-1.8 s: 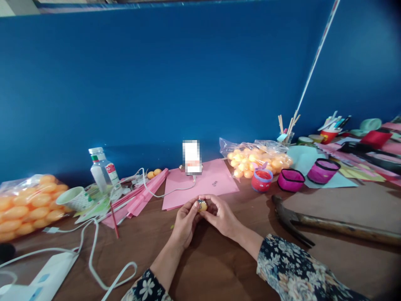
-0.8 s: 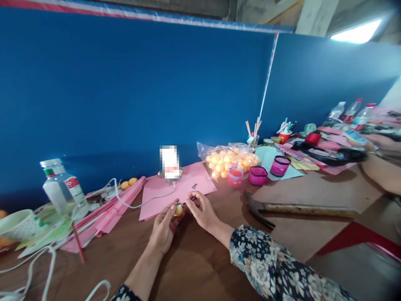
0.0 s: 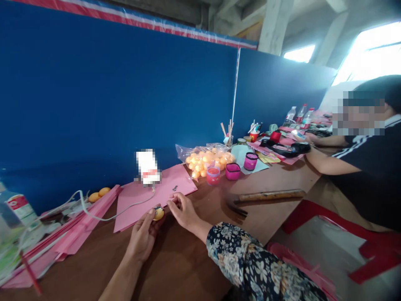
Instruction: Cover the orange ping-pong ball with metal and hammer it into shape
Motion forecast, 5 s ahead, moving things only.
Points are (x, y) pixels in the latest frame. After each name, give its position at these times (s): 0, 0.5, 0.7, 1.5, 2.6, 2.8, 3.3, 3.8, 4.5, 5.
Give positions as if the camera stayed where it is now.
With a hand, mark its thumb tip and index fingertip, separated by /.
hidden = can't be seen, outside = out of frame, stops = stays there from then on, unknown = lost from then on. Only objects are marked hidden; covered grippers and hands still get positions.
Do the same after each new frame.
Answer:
small metal piece: (176, 186) (176, 186) (176, 186) (178, 186) (163, 206) stops
right hand: (169, 202)/(170, 198) (168, 203)/(168, 200) (169, 202)/(168, 200) (178, 186)/(177, 188) (164, 206)/(166, 207) (166, 205)/(166, 207) (165, 208)/(165, 210) (167, 206)/(166, 209) (168, 206)/(166, 207) (169, 204)/(167, 207)

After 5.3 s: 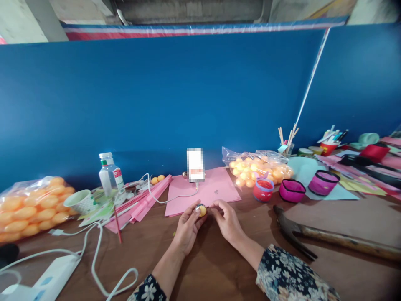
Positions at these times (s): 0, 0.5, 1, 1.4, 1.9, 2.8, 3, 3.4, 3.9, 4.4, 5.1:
right hand: (213, 207)/(211, 208) (213, 208)/(211, 208) (211, 208)/(210, 210) (210, 209)/(209, 212) (209, 209)/(208, 213) (208, 210)/(207, 213) stops

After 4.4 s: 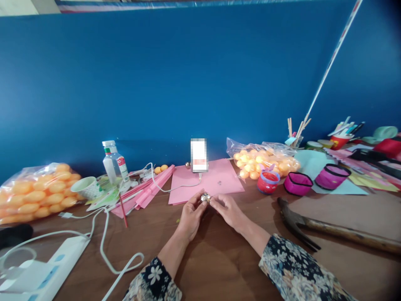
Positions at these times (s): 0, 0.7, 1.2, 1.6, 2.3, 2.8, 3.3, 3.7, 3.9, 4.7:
right hand: (212, 200)/(211, 205) (212, 201)/(210, 205) (211, 201)/(211, 205) (211, 202)/(212, 205) (211, 201)/(211, 204) (211, 199)/(212, 202) (209, 204)/(208, 195) stops

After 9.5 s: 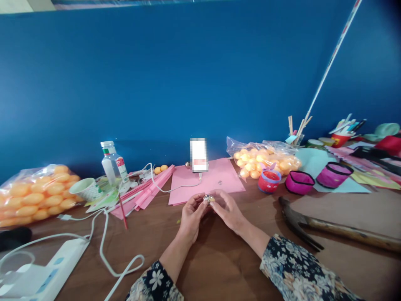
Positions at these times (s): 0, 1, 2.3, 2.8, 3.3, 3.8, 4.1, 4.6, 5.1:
right hand: (211, 202)/(210, 195) (213, 199)/(210, 196) (215, 205)/(206, 203) (214, 203)/(207, 197) stops

